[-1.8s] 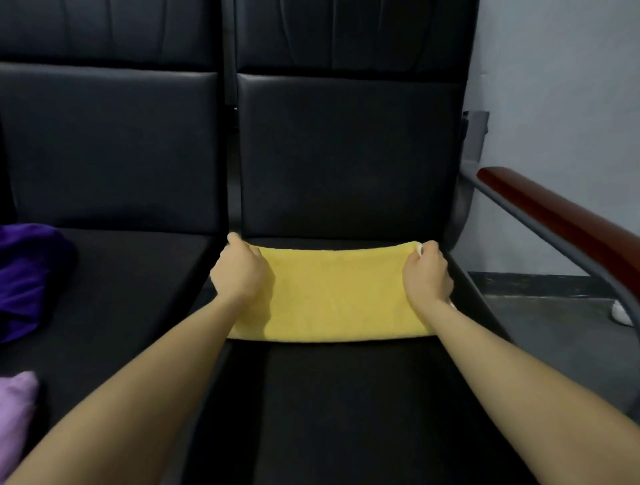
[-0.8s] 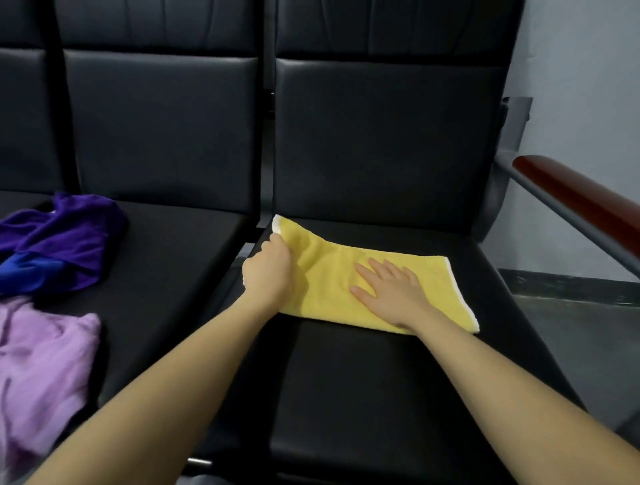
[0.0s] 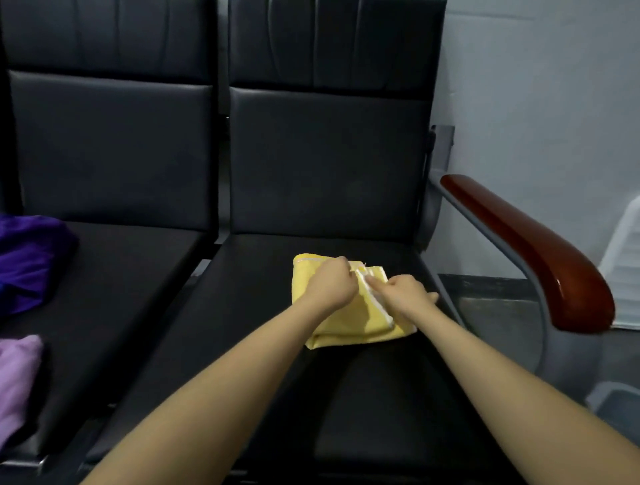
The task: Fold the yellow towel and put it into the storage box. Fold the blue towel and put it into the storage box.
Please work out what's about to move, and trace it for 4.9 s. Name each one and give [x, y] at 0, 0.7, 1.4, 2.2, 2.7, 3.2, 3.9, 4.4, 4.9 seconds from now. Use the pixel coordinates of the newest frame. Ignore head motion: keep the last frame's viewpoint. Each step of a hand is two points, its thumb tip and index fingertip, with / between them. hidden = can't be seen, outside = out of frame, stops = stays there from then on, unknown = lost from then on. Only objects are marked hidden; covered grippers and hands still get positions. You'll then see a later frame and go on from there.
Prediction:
yellow towel: [352, 310] [360, 303] [346, 301] outside outside outside outside outside outside
left hand: [349, 269]/[343, 269] [338, 275]/[309, 261] [328, 292]/[308, 268] [580, 168]/[560, 140] outside [631, 481]/[639, 458] outside/[609, 477] outside outside
right hand: [367, 273]/[382, 299] [392, 286]/[395, 287] [361, 291]/[387, 293] outside outside outside outside outside outside

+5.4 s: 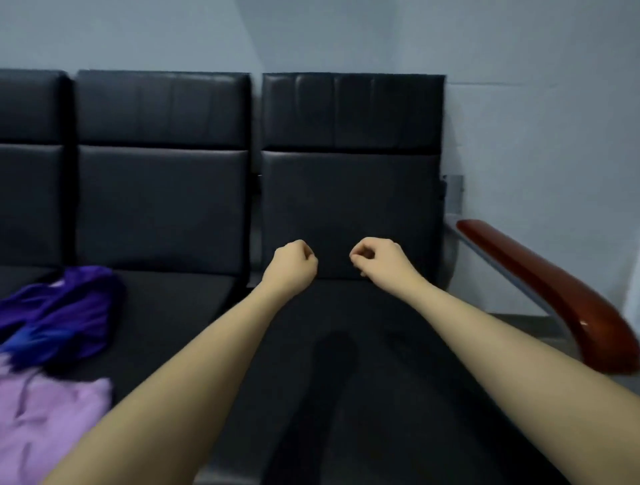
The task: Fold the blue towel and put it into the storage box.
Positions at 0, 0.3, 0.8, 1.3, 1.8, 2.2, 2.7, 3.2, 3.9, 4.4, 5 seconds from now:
blue towel: [36, 345] [36, 345] [20, 342] [94, 318] [107, 305] [131, 275] [187, 243] [299, 279] [334, 303] [328, 292] [329, 295]
left hand: [312, 252]/[316, 256] [151, 304]/[153, 308] [60, 365]/[47, 342] [109, 340]/[124, 316] [125, 310]/[132, 307] [119, 288]/[106, 265] [152, 226]/[156, 227] [296, 204]/[293, 200] [333, 211]/[321, 214] [266, 226]/[275, 224] [250, 249]/[258, 240]
right hand: [355, 257]/[351, 261] [205, 289]/[200, 295] [86, 352]/[72, 333] [135, 329]/[139, 325] [147, 320]/[140, 304] [149, 258]/[132, 258] [207, 206]/[193, 204] [330, 197]/[322, 205] [349, 216]/[342, 221] [397, 255]/[382, 254] [425, 258]/[418, 254]

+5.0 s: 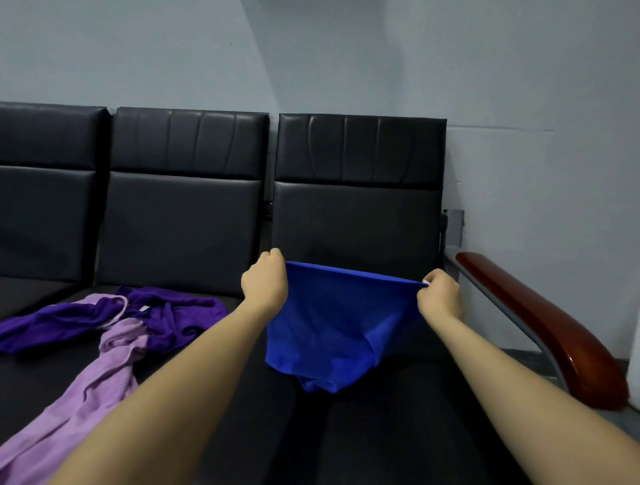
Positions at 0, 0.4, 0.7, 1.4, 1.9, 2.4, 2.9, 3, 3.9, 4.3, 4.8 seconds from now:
blue towel: [338, 320] [338, 326] [344, 299] [353, 313] [353, 375] [345, 377] [341, 376] [340, 375] [335, 370] [338, 372] [339, 379]
left hand: [267, 272]/[275, 264] [273, 269]/[280, 266] [273, 237]/[286, 228] [270, 254]/[275, 261] [285, 329]/[278, 327] [277, 324]/[271, 327] [284, 348]/[259, 336] [284, 350]/[259, 342] [275, 355]/[272, 344] [289, 340]/[281, 329] [329, 325]/[328, 317]
right hand: [432, 288]/[426, 284] [428, 279]/[415, 278] [442, 242]/[426, 237] [451, 271]/[437, 278] [411, 321]/[414, 326] [414, 328]/[416, 334] [389, 348]/[411, 325] [386, 350]/[401, 323] [386, 351]/[385, 314] [367, 358]/[361, 339] [344, 362]/[352, 347]

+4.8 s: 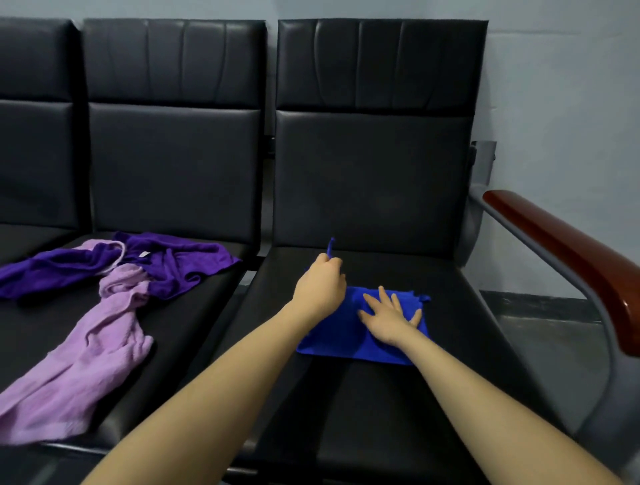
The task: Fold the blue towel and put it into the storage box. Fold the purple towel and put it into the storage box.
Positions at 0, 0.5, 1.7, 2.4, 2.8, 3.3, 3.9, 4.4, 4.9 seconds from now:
blue towel: [352, 325] [400, 330] [423, 284] outside outside outside outside outside outside
left hand: [341, 270]/[340, 261] [402, 297]/[389, 280] [389, 253]/[369, 248] outside outside outside outside outside outside
right hand: [357, 308]/[365, 293] [423, 302]/[426, 313] [445, 258]/[463, 249] outside outside outside outside outside outside

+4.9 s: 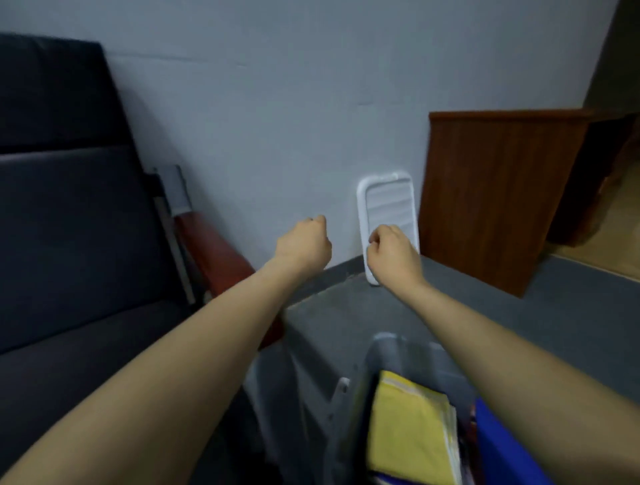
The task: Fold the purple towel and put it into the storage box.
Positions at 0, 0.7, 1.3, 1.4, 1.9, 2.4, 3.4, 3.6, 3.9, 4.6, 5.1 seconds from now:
left hand: [325, 233]/[323, 227] outside outside outside outside outside outside outside outside outside outside
right hand: [382, 244]/[376, 243] outside outside outside outside outside [51, 275]/[51, 267] [43, 258]/[56, 260] [19, 217]/[2, 219] [2, 161]/[2, 162] outside

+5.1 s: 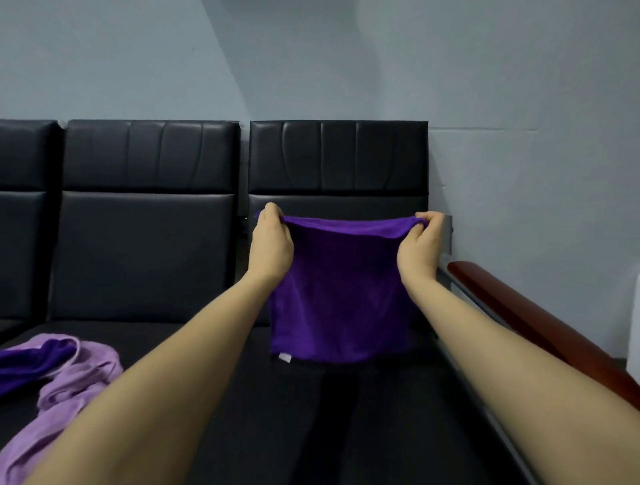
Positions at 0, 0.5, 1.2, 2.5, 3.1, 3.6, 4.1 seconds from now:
purple towel: [342, 290] [345, 323] [340, 387] [323, 394] [326, 404] [374, 423] [368, 414]
left hand: [275, 225]/[283, 221] [279, 272]/[271, 281] [287, 359]/[282, 360] [268, 377]/[245, 379] [296, 344]/[277, 351] [396, 384]/[390, 387] [348, 382]/[338, 367]
right hand: [419, 223]/[414, 217] [418, 272]/[416, 280] [394, 354]/[393, 354] [330, 393]/[327, 370] [319, 407]/[321, 380] [396, 375]/[397, 394] [371, 380]/[388, 378]

